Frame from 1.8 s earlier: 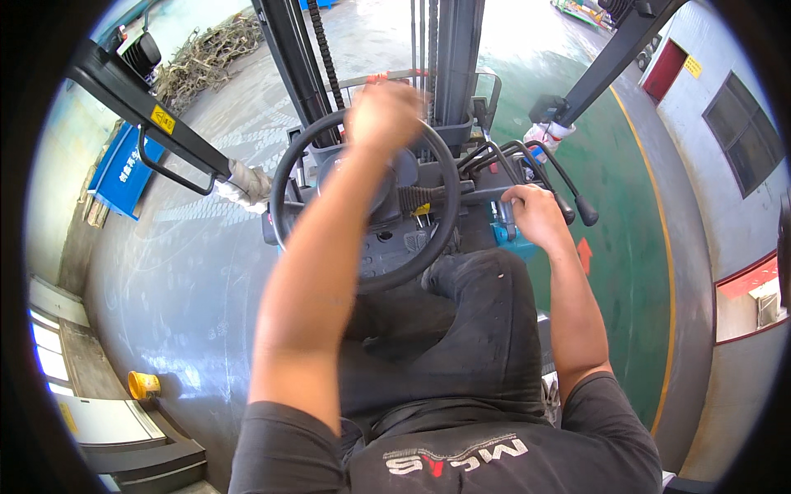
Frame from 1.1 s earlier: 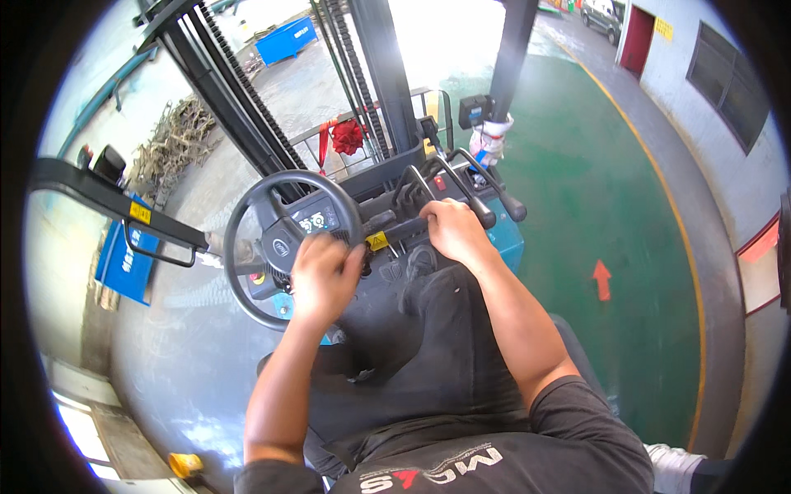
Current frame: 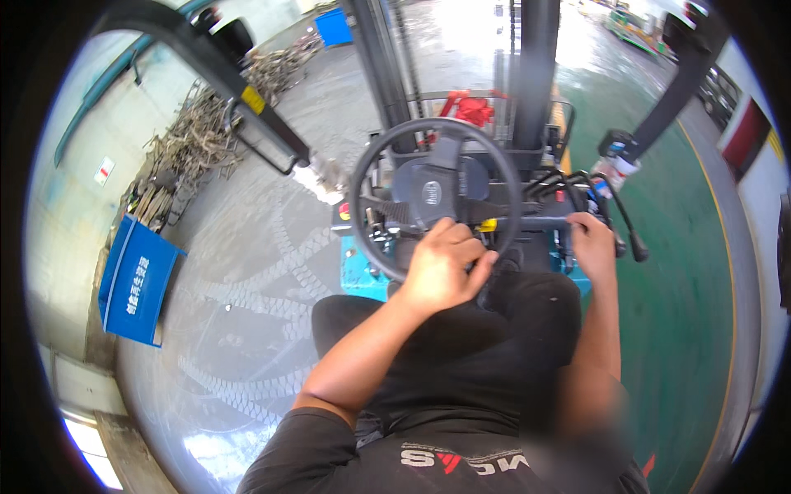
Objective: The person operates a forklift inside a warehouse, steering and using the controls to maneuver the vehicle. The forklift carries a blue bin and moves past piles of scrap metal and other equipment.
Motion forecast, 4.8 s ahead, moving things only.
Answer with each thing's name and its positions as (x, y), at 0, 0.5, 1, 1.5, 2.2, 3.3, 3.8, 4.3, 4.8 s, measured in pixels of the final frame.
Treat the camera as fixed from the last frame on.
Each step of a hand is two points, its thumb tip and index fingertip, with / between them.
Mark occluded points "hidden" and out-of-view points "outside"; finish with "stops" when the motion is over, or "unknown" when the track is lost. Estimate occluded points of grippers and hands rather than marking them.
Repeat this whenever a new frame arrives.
black steering wheel: (435, 201) (392, 181) (377, 221) (357, 219) (346, 207) (402, 113) (432, 124) (506, 124) (561, 112)
black lift control lever: (583, 226) (534, 237) (504, 288) (483, 298) (490, 295) (551, 199) (569, 203) (572, 250) (572, 250)
left hand: (488, 255)/(478, 257) (435, 235)/(422, 235) (440, 187)/(434, 190) (329, 157)/(329, 163) (357, 123)/(357, 125) (463, 69)/(458, 69) (454, 64)/(449, 65) (495, 74)/(491, 74) (559, 79)/(555, 78)
right hand: (578, 224)/(572, 220) (537, 242)/(536, 238) (499, 289)/(501, 281) (482, 297)/(483, 288) (490, 287)/(491, 279) (543, 202)/(545, 206) (565, 211)/(560, 212) (570, 204)/(567, 205) (597, 180)/(595, 182)

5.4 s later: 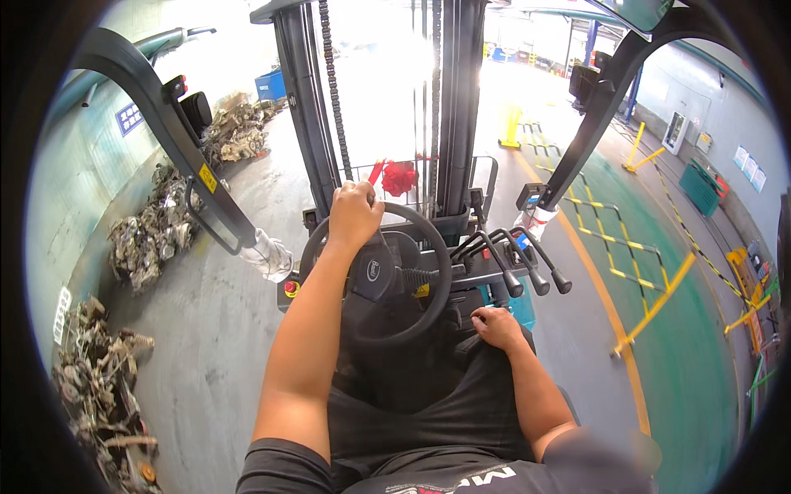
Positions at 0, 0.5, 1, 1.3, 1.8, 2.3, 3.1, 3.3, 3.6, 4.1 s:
black steering wheel: (376, 273) (335, 162) (336, 112) (339, 96) (340, 77) (347, 67) (359, 55) (357, 51) stops
black lift control lever: (512, 284) (512, 284) (385, 105) (378, 95) (367, 75) (368, 65) (375, 55) (372, 53) (367, 51) (366, 49)
black tilt control lever: (539, 283) (539, 283) (539, 283) (539, 283) (539, 283) (539, 283) (378, 54) (375, 52) (369, 49) (369, 48)
left hand: (376, 200)/(369, 196) (342, 118)/(338, 121) (339, 88)/(337, 90) (349, 79)/(348, 80) (340, 66)/(339, 67) (343, 60)/(342, 61) (365, 50)/(364, 51) (363, 51)/(362, 52) (348, 49)/(348, 50) (350, 47)/(349, 47)
right hand: (474, 317)/(473, 314) (404, 193)/(404, 192) (384, 105)/(384, 102) (377, 94)/(378, 93) (366, 75)/(367, 75) (368, 64)/(369, 64) (374, 55)/(376, 55) (371, 53)/(373, 53) (366, 51)/(368, 50) (366, 49)/(367, 49)

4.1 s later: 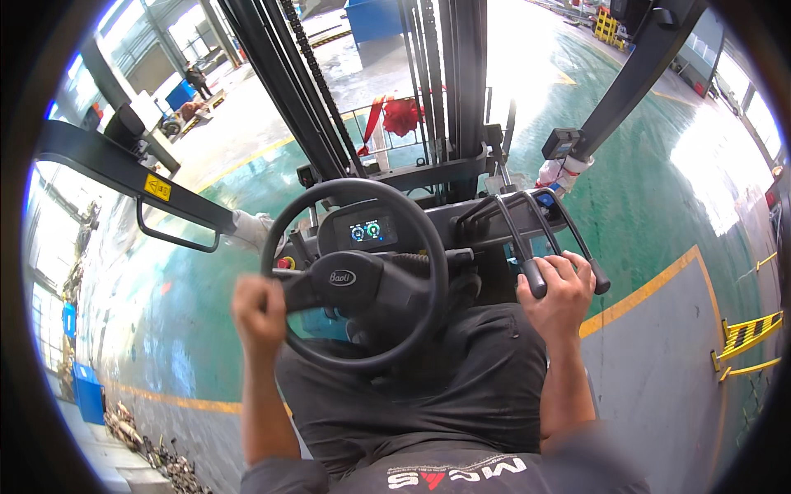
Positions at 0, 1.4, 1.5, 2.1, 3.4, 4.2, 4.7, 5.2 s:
black steering wheel: (353, 275) (420, 128) (439, 136) (529, 174) (568, 208) (597, 228) (582, 231) (556, 219)
black lift control lever: (534, 278) (547, 141) (571, 148) (645, 193) (685, 220) (681, 239) (677, 242) (666, 249)
black tilt control lever: (569, 273) (573, 147) (594, 154) (658, 195) (692, 224) (688, 238) (684, 240) (678, 245)
left hand: (289, 279)/(286, 290) (366, 88)/(359, 100) (377, 90)/(370, 103) (502, 77)/(489, 85) (565, 244)/(566, 260) (574, 157)/(557, 173) (640, 279)/(634, 289) (614, 143)/(600, 144)
right hand: (526, 276)/(539, 260) (544, 147)/(550, 139) (562, 152)/(568, 143) (638, 197)/(643, 184) (680, 227)/(675, 206) (670, 241)/(669, 224) (668, 242)/(666, 228) (655, 247)/(662, 231)

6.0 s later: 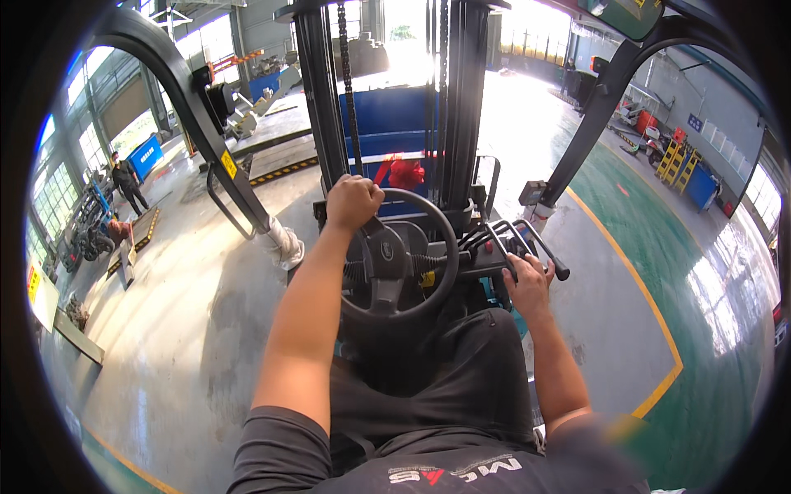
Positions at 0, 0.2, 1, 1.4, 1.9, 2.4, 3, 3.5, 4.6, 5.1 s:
black steering wheel: (391, 254) (389, 258) (391, 269) (393, 271) (396, 280) (396, 280) (396, 280) (297, 483) outside outside
black lift control lever: (512, 268) (513, 277) (517, 312) (523, 308) (527, 293) (527, 293) outside outside outside outside
black tilt control lever: (538, 266) (539, 269) (542, 283) (542, 284) (548, 318) (552, 328) outside stops
left hand: (376, 189)/(370, 195) (387, 188)/(380, 194) (363, 205)/(355, 212) (350, 227)/(344, 231) (308, 270)/(314, 261) (307, 279)/(315, 268) (185, 485)/(185, 464) outside unknown

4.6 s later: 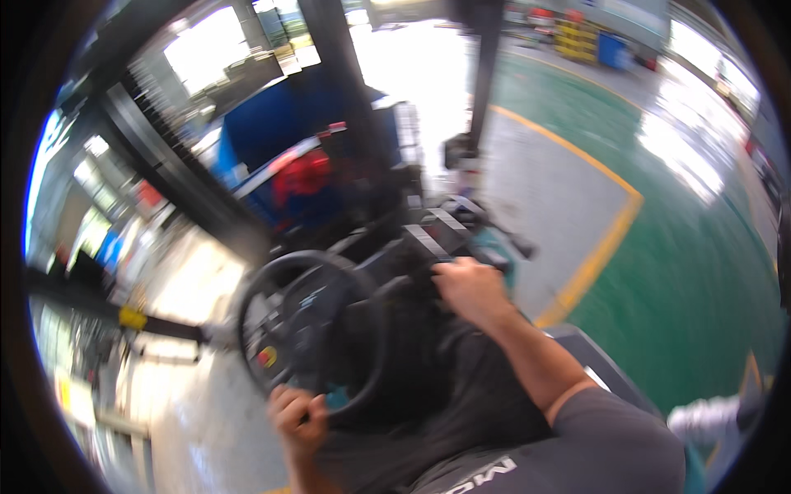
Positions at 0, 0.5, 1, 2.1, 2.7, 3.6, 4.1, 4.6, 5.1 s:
black steering wheel: (309, 336) (300, 318) (350, 289) (348, 297) (372, 282) (404, 263) (415, 264) (415, 264) (394, 241)
black lift control lever: (447, 264) (432, 259) (438, 251) (489, 239) (494, 235) (501, 207) (488, 190) (456, 171) (411, 147)
left hand: (314, 398)/(308, 410) (280, 247)/(264, 224) (386, 371)/(381, 353) (329, 255)/(306, 248) (344, 252)/(320, 248) (373, 239)/(340, 237) (351, 304)/(336, 302) (369, 331)/(359, 331) (331, 238)/(315, 240)
right hand: (437, 280)/(441, 277) (428, 273)/(430, 269) (436, 268)/(438, 259) (482, 252)/(484, 248) (485, 249)/(485, 238) (495, 218)/(490, 208) (482, 195)/(477, 190) (448, 176)/(446, 175) (409, 154)/(406, 155)

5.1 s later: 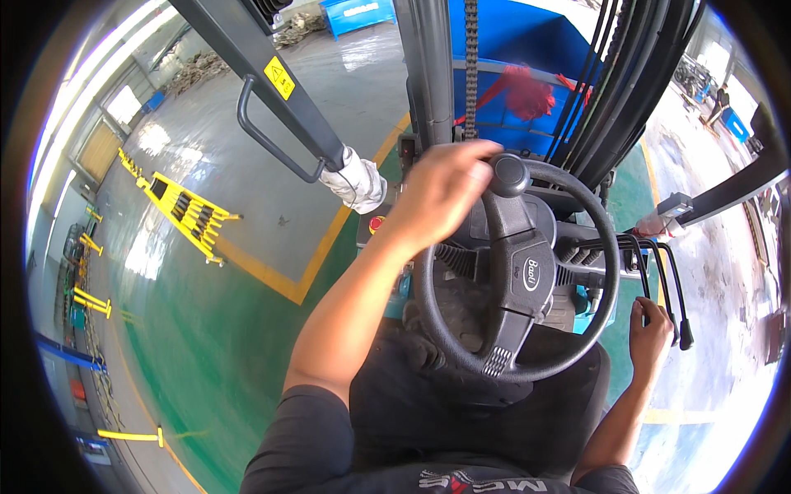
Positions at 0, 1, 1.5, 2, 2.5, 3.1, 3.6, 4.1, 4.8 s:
black steering wheel: (517, 268) (555, 115) (537, 77) (549, 69) (562, 80) (615, 221) (592, 352) outside outside
black lift control lever: (648, 314) (674, 157) (659, 121) (659, 107) (675, 125) (701, 255) (698, 388) outside outside
left hand: (474, 177)/(479, 150) (573, 25)/(557, 29) (553, 3)/(540, 8) outside/(547, 1) (625, 127)/(621, 137) (628, 282)/(616, 292) (724, 380)/(718, 372) outside unknown
right hand: (640, 308)/(641, 302) (668, 152)/(663, 149) (652, 117)/(647, 114) (654, 104)/(650, 101) (671, 126)/(667, 117) (696, 258)/(695, 247) (693, 390)/(697, 377) outside outside

